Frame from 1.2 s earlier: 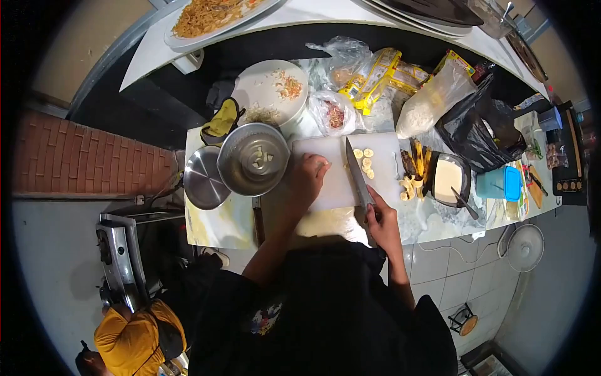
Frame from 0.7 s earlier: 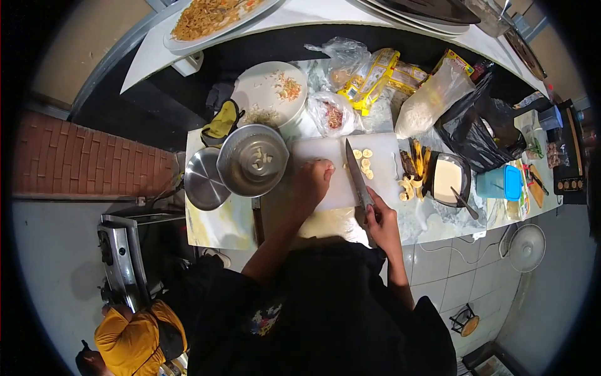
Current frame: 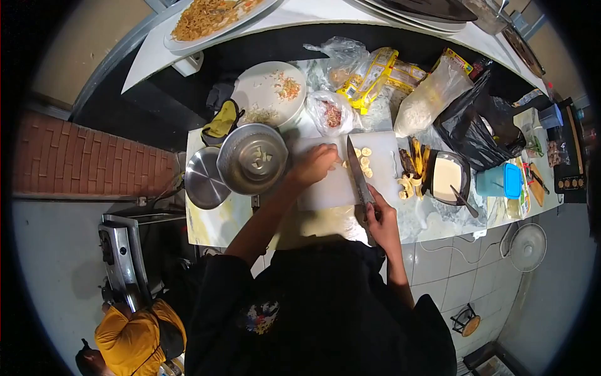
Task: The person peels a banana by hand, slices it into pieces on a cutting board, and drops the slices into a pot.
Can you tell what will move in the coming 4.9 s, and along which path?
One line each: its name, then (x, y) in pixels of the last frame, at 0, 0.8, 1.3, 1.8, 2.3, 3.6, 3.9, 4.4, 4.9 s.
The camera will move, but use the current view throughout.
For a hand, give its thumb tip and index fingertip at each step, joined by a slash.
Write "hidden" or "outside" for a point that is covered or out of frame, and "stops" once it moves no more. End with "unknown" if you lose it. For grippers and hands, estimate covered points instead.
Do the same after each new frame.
large kitchen knife: (361, 183) (358, 183) (358, 185) (355, 185) (349, 188) (341, 192) (340, 191) (324, 186) (289, 188)
banana slice: hidden (324, 167) (326, 163) (325, 165) (325, 165) (324, 166) (322, 164) (296, 154) hidden
left hand: (335, 164)/(335, 163) (333, 172)/(332, 170) (331, 167)/(333, 153) (325, 171)/(331, 160) (321, 174)/(324, 153) (324, 172)/(318, 149) (324, 173)/(316, 145) (302, 162)/(293, 137) (252, 164)/(256, 151)
right hand: (369, 206)/(369, 185) (367, 204)/(367, 184) (366, 205)/(365, 186) (364, 206)/(362, 186) (359, 217)/(357, 189) (352, 220)/(349, 192) (355, 220)/(349, 192) (344, 209)/(335, 184) (307, 204)/(295, 185)

